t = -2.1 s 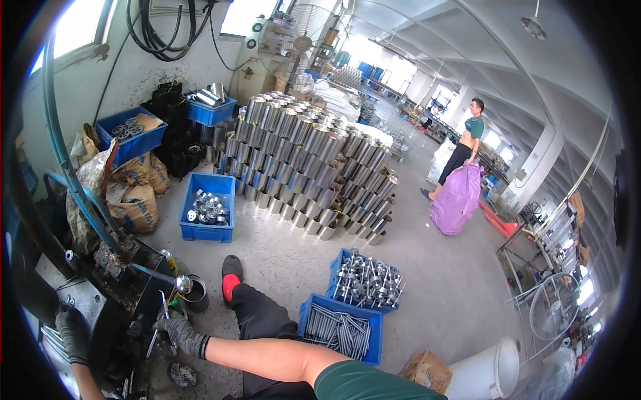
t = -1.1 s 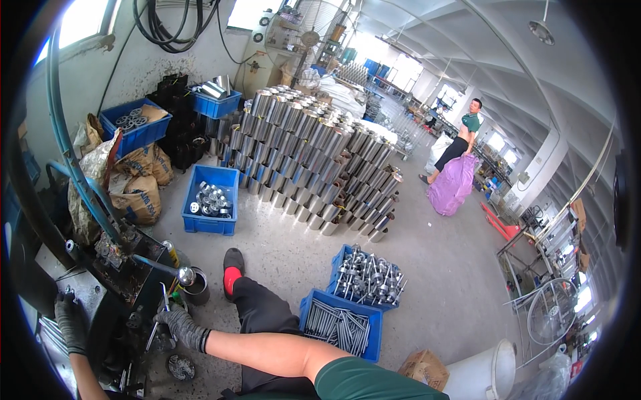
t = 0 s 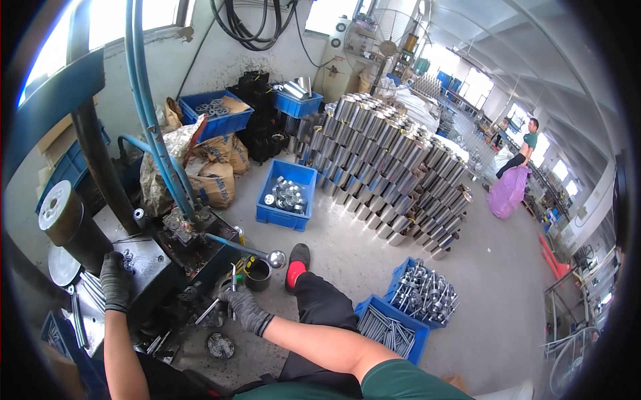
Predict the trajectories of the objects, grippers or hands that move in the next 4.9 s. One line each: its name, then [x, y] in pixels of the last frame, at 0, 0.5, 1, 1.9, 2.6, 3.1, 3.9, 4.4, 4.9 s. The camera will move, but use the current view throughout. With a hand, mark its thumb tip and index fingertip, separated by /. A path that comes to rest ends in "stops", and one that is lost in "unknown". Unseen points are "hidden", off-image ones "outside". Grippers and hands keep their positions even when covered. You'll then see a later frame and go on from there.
metal pliers: [233, 286] [248, 280] [181, 252] [157, 275] [164, 281] [163, 263] [157, 259] [163, 233] [153, 267]
steel rod: [212, 307] [221, 292] [160, 280] [102, 269] [107, 265] [143, 274] [127, 267] [112, 278] [113, 291]
left hand: [124, 269]/[120, 257] [114, 258]/[114, 254] [171, 293]/[168, 269] [109, 276]/[109, 268] [115, 270]/[119, 264] [151, 282]/[150, 273] [130, 274]/[128, 269] [116, 273]/[120, 269] [117, 281]/[121, 284]
right hand: [218, 292]/[219, 292] [228, 281]/[229, 278] [167, 261]/[165, 254] [163, 277]/[153, 267] [165, 279]/[161, 274] [155, 278]/[156, 269] [150, 274]/[150, 264] [155, 245]/[157, 237] [162, 289]/[152, 273]

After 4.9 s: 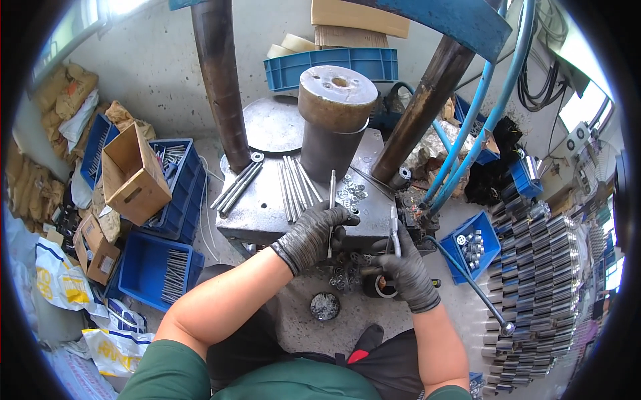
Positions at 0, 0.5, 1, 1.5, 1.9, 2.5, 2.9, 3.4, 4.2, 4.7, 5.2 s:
metal pliers: [394, 232] [374, 242] [389, 247] [408, 236] [414, 244] [410, 247] [405, 250] [391, 261] [382, 257] [394, 233] [381, 231]
steel rod: [332, 211] [337, 213] [347, 213] [362, 226] [363, 235] [358, 240] [357, 240] [363, 247] [353, 239] [237, 186] [241, 185]
left hand: [349, 210]/[345, 213] [352, 215]/[351, 215] [356, 217]/[357, 217] [355, 231]/[361, 215] [361, 221]/[368, 226] [358, 222]/[365, 233] [359, 231]/[362, 232] [364, 239]/[365, 241] [353, 222]/[371, 232] [259, 190]/[267, 173] [260, 192]/[259, 183]
right hand: [386, 257]/[385, 233] [386, 258]/[382, 233] [392, 256]/[389, 229] [403, 255]/[408, 227] [411, 266]/[409, 237] [411, 268]/[408, 238] [406, 269]/[405, 240] [395, 281]/[389, 253] [381, 279]/[370, 256] [379, 242]/[381, 225] [385, 237]/[381, 220]

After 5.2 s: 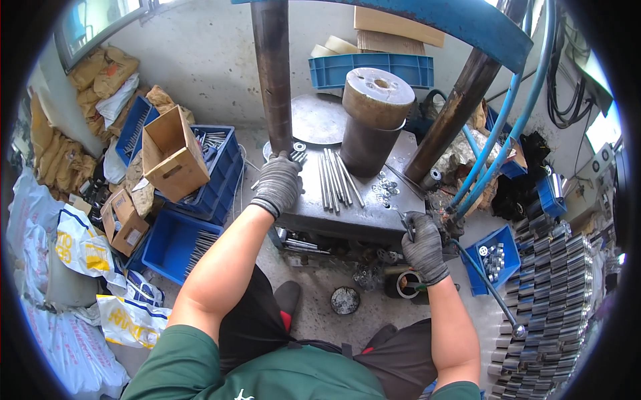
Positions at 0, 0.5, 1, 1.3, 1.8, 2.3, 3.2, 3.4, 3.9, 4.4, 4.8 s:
metal pliers: [408, 227] [390, 231] [390, 234] [402, 224] [426, 225] [419, 238] [398, 235] [396, 234] [426, 235] [433, 245] [406, 253]
steel rod: hidden [314, 185] [310, 185] [303, 183] [321, 166] [396, 229] [364, 202] [363, 202] [384, 210] [390, 226] [396, 233]
left hand: [297, 180]/[296, 171] [317, 185]/[314, 167] [317, 187]/[310, 163] [309, 187]/[306, 166] [328, 176]/[326, 159] [399, 248]/[398, 242] [379, 214]/[375, 213] [380, 214]/[374, 214] [375, 215]/[377, 217] [378, 230]/[383, 220] [384, 230]/[394, 226]
right hand: [411, 233]/[408, 217] [399, 239]/[396, 222] [393, 235]/[395, 227] [402, 231]/[402, 222] [405, 236]/[426, 201] [401, 251]/[404, 225] [410, 257]/[409, 229] [408, 255]/[407, 228] [420, 248]/[425, 225] [431, 261]/[427, 238] [409, 274]/[405, 251]

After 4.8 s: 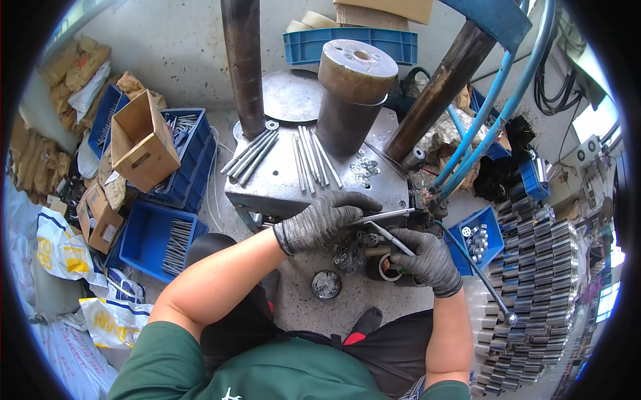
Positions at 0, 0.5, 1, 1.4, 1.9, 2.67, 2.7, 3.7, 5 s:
metal pliers: [391, 238] [381, 235] [359, 210] [361, 209] [401, 187] [419, 212] [415, 214] [399, 219] [418, 211]
steel rod: [380, 217] [377, 205] [325, 133] [316, 147] [326, 152] [374, 216] [373, 214] [350, 175] [366, 187]
left hand: [366, 214]/[377, 209] [356, 205]/[377, 204] [320, 159]/[335, 135] [325, 152]/[336, 142] [337, 159]/[345, 148] [355, 219]/[362, 208] [355, 217]/[360, 208] [362, 190]/[363, 191] [359, 192]/[362, 186]
right hand: [394, 260]/[389, 236] [382, 247]/[382, 216] [365, 223]/[364, 206] [364, 214]/[364, 198] [389, 191]/[395, 191] [403, 217]/[406, 203] [402, 221]/[404, 208] [389, 238]/[396, 205] [412, 233]/[415, 207]

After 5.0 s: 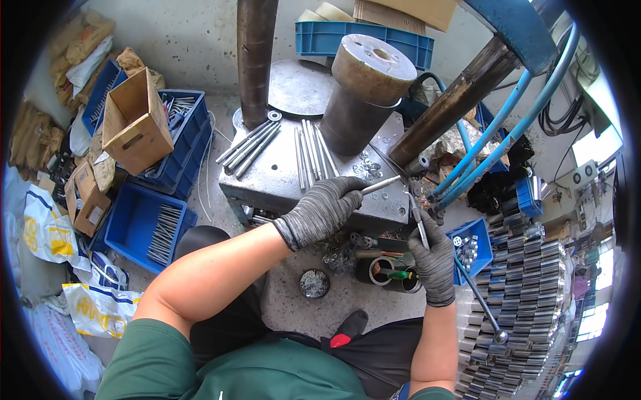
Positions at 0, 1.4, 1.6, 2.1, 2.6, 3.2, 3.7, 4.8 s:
metal pliers: [418, 220] [393, 248] [392, 249] [391, 249] [401, 246] [426, 223] [431, 223] [431, 229]
steel rod: [369, 190] [364, 228] [361, 231] [361, 231] [353, 208] [344, 198] [294, 151] hidden
bunch of steel rods: [248, 147] [248, 147] [248, 147] [248, 147] [248, 147] [248, 147] [248, 147] [242, 185]
left hand: [361, 196]/[363, 189] [368, 222]/[373, 224] [368, 224]/[376, 227] [364, 225]/[375, 227] [363, 199]/[372, 198] [356, 186]/[362, 177] [299, 159]/[302, 140] [258, 199]/[269, 175]
right hand: [410, 242]/[415, 215] [394, 268]/[391, 238] [394, 269]/[391, 239] [392, 271]/[390, 240] [402, 274]/[383, 241] [428, 243]/[415, 229] [426, 242]/[414, 230] [421, 246]/[417, 228]

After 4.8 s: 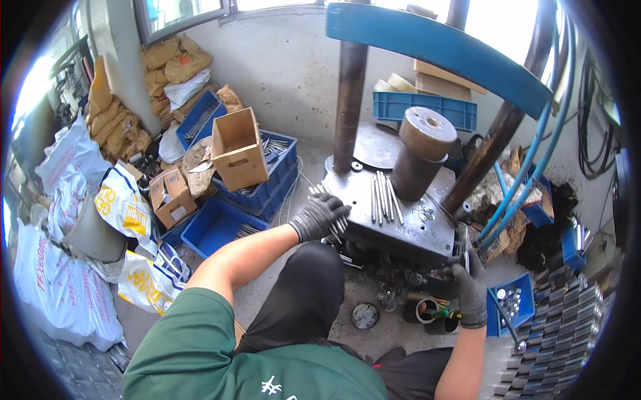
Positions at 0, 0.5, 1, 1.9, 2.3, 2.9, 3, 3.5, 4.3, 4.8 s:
metal pliers: [466, 255] [442, 287] [462, 285] [462, 296] [458, 303] [455, 301] [456, 301] [450, 302] [442, 248] [417, 251]
bunch of steel rods: [327, 212] [331, 169] [321, 172] [233, 245] [245, 245] [241, 247] [241, 247] [241, 247] hidden hidden
left hand: [336, 227]/[348, 209] [350, 156]/[346, 160] [333, 163]/[328, 163] [242, 241]/[235, 246] [251, 246]/[244, 247] [244, 254]/[243, 252] [249, 251]/[249, 245] [260, 246]/[258, 241] [370, 182]/[364, 175] [364, 195]/[357, 175]
right hand: [456, 267]/[456, 255] [441, 302]/[440, 289] [456, 295]/[458, 285] [457, 306]/[459, 300] [452, 312]/[455, 306] [451, 311]/[453, 306] [452, 312]/[454, 307] [446, 311]/[446, 303] [440, 252]/[442, 239] [421, 254]/[423, 243]

